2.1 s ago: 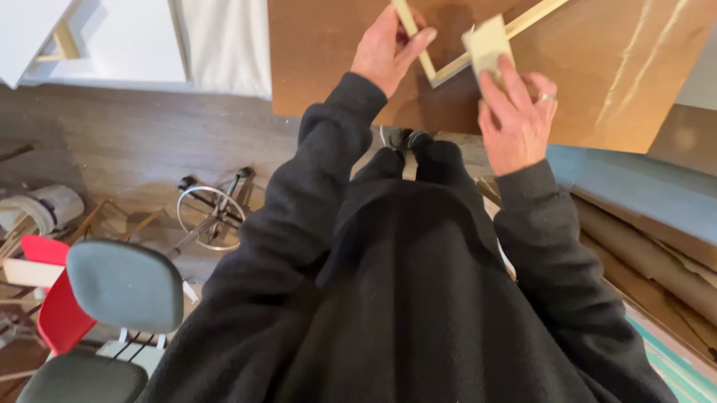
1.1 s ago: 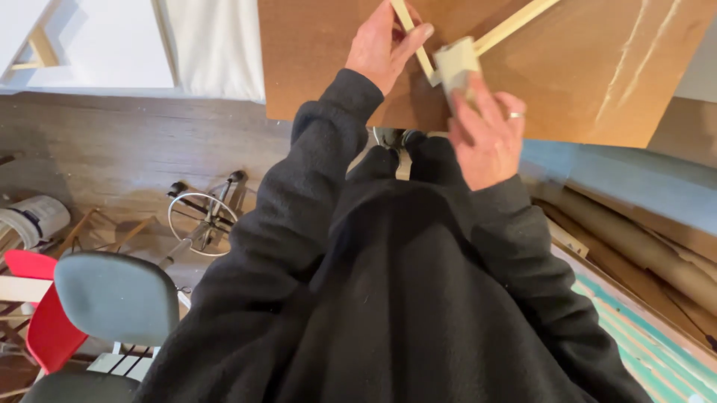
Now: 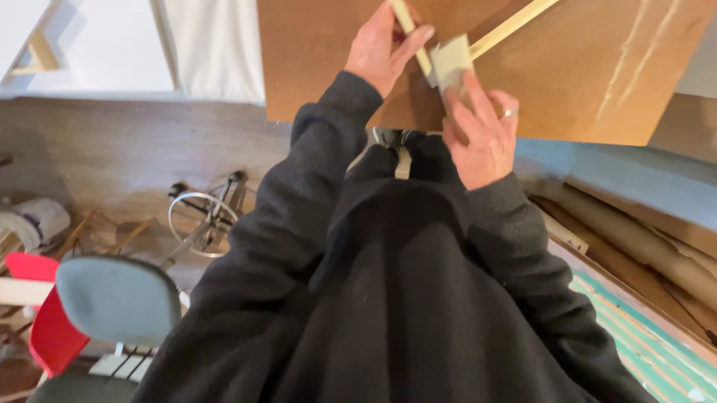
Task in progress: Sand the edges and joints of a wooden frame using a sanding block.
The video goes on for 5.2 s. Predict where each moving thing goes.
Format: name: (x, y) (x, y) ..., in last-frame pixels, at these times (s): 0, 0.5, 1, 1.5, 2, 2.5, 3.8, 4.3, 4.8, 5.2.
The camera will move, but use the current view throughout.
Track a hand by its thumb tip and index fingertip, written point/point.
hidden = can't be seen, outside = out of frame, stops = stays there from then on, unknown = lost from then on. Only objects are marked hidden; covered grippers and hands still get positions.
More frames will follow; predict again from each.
rectangular light wooden frame: (493, 38) (489, 38) (507, 22) (500, 26) (494, 32) outside hidden hidden (674, 231) outside
long pale sanding block: (459, 85) (458, 82) (480, 79) (473, 69) (607, 65) (631, 186) (640, 232) (662, 230) (705, 216) (604, 119)
left hand: (429, 31)/(412, 27) (430, 34)/(413, 26) (426, 31)/(409, 25) (429, 32)/(411, 27) (433, 38)/(417, 26) outside unknown
right hand: (459, 117)/(455, 90) (455, 123)/(447, 92) (469, 117)/(469, 89) (460, 109)/(457, 82) (579, 92)/(595, 56) (611, 189)/(641, 172) (612, 242)/(644, 231) (631, 239)/(667, 225) (673, 226)/outside (585, 156)/(603, 122)

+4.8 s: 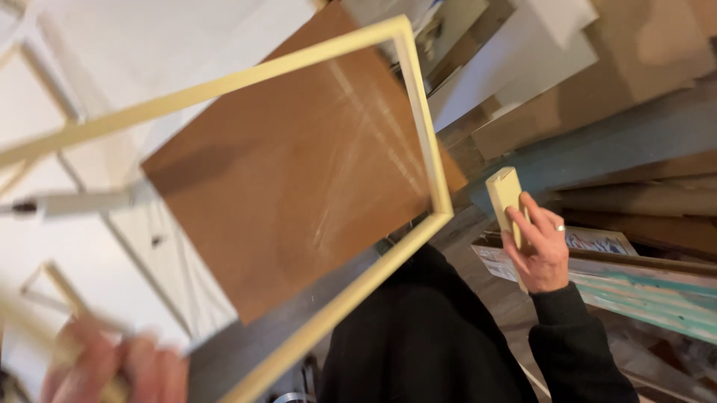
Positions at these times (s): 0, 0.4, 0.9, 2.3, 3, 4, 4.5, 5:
rectangular light wooden frame: (347, 300) (267, 206) (262, 230) (376, 200) (372, 201) stops
long pale sanding block: (511, 218) (388, 216) (361, 221) (349, 219) (338, 232) (353, 220) (338, 233) (346, 210)
left hand: (160, 382)/(177, 374) (272, 240)/(274, 225) (237, 262)/(240, 206) (330, 244)/(320, 241) (331, 249)/(322, 244) stops
right hand: (508, 235)/(511, 209) (405, 237)/(384, 220) (347, 239)/(332, 219) (352, 239)/(335, 223) (348, 250)/(332, 235) (356, 239)/(338, 229) (350, 245)/(337, 232) (343, 231)/(333, 221)

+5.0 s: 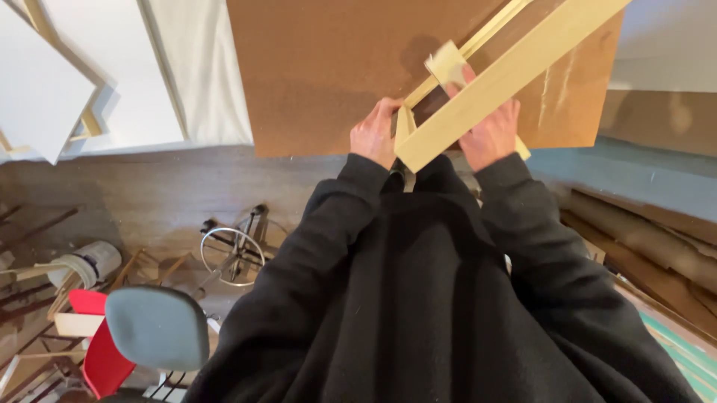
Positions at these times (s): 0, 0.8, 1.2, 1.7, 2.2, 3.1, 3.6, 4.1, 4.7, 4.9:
rectangular light wooden frame: (495, 87) (500, 90) (511, 98) (511, 102) (513, 102) (519, 100) (519, 101) (521, 100) (516, 106) (526, 103)
long pale sanding block: (465, 87) (441, 109) (484, 78) (457, 94) (497, 68) (486, 88) (484, 70) (490, 88) (458, 99) (501, 67)
left hand: (404, 125)/(398, 109) (407, 115)/(406, 107) (409, 112)/(409, 104) (412, 114)/(410, 104) (410, 114)/(408, 105) (412, 113)/(410, 101) (412, 114)/(409, 104) stops
right hand: (443, 110)/(441, 91) (437, 116)/(445, 88) (470, 99)/(475, 73) (462, 110)/(450, 88) (484, 95)/(471, 72) (476, 108)/(468, 82) (466, 92)/(463, 68) (475, 112)/(467, 81) (460, 124)/(445, 97) (476, 91)/(467, 69)

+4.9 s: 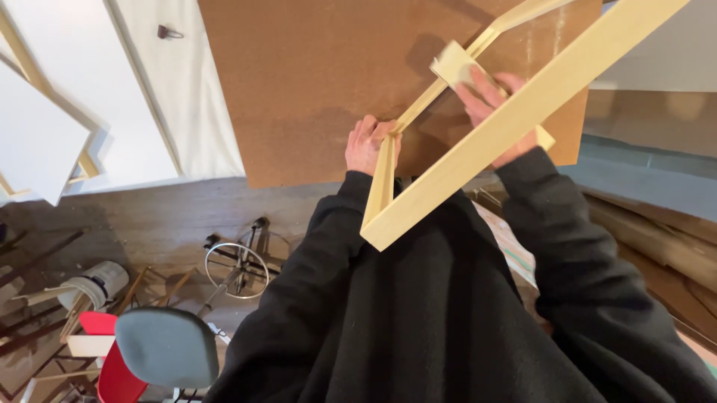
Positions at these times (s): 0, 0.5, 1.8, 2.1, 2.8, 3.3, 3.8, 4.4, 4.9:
rectangular light wooden frame: (510, 121) (504, 124) (507, 126) (506, 124) (508, 121) (499, 115) (502, 114) (434, 92) (324, 127)
long pale sanding block: (482, 90) (437, 130) (476, 87) (476, 85) (498, 86) (483, 80) (508, 70) (517, 77) (496, 87)
right hand: (459, 112)/(449, 93) (448, 145)/(429, 128) (473, 106)/(453, 87) (475, 104)/(453, 85) (488, 103)/(470, 81) (467, 98)/(453, 75) (494, 83)/(483, 61) (498, 97)/(483, 75) (480, 103)/(458, 82)

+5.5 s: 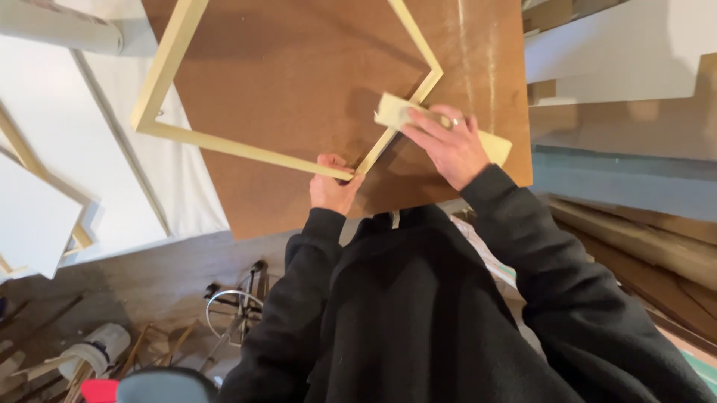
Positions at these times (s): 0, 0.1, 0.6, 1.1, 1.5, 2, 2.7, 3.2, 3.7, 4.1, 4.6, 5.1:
rectangular light wooden frame: (280, 159) (278, 158) (272, 147) (271, 142) (270, 139) (286, 131) (300, 134) (317, 137) (320, 135) (331, 138) (324, 139) (322, 135)
long pale sanding block: (441, 129) (462, 108) (453, 123) (448, 109) (442, 127) (441, 112) (413, 142) (416, 152) (388, 178) (389, 165) (383, 173) (378, 179)
left hand: (363, 175)/(342, 164) (363, 174)/(341, 164) (363, 171)/(340, 163) (359, 175)/(337, 168) (364, 170)/(341, 162) (364, 172)/(342, 164) (363, 170)/(341, 158) (363, 173)/(342, 154) (367, 167)/(342, 143) stops
right hand: (436, 139)/(413, 123) (450, 120)/(429, 104) (439, 136)/(417, 125) (437, 126)/(418, 106) (422, 141)/(408, 125) (430, 125)/(416, 110) (410, 156)/(391, 143) (410, 165)/(394, 153) (385, 192)/(370, 181) (388, 187)/(373, 170) (387, 197)/(367, 177) (384, 199)/(367, 183)

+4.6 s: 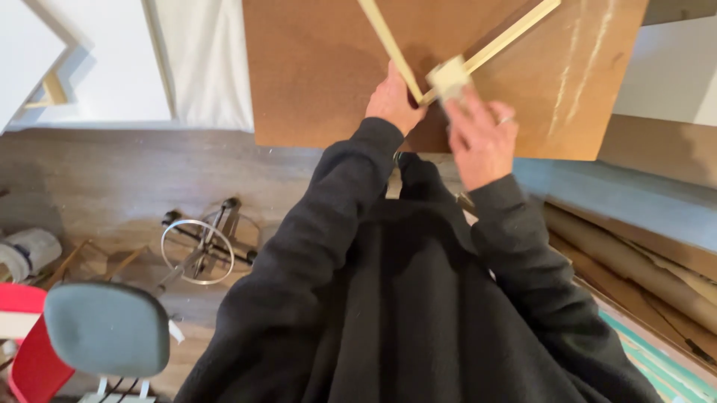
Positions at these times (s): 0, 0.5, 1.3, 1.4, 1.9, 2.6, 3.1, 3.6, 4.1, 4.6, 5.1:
rectangular light wooden frame: (394, 53) (396, 46) (381, 40) (386, 35) outside outside (433, 110) (471, 119) (529, 131) (519, 157) (509, 152)
long pale sanding block: (466, 103) (460, 108) (506, 91) (566, 59) (668, 167) (644, 221) (620, 256) (631, 229) (670, 191) (637, 171) (621, 173)
left hand: (427, 98)/(406, 62) (432, 97)/(411, 60) (429, 101)/(412, 71) (433, 104)/(422, 75) (618, 111)/(618, 60) (575, 211)/(609, 206) (536, 217)/(547, 186) (573, 155)/(569, 135) (586, 165)/(606, 143) (587, 177)/(609, 159) (573, 164)/(594, 151)
right hand: (457, 133)/(449, 103) (457, 134)/(447, 110) (488, 118)/(479, 97) (549, 88)/(557, 62) (648, 175)/(678, 156) (616, 230)/(648, 216) (610, 257)/(653, 244) (632, 229)/(671, 209) (674, 187)/(697, 162) (642, 170)/(659, 143) (625, 172)/(640, 144)

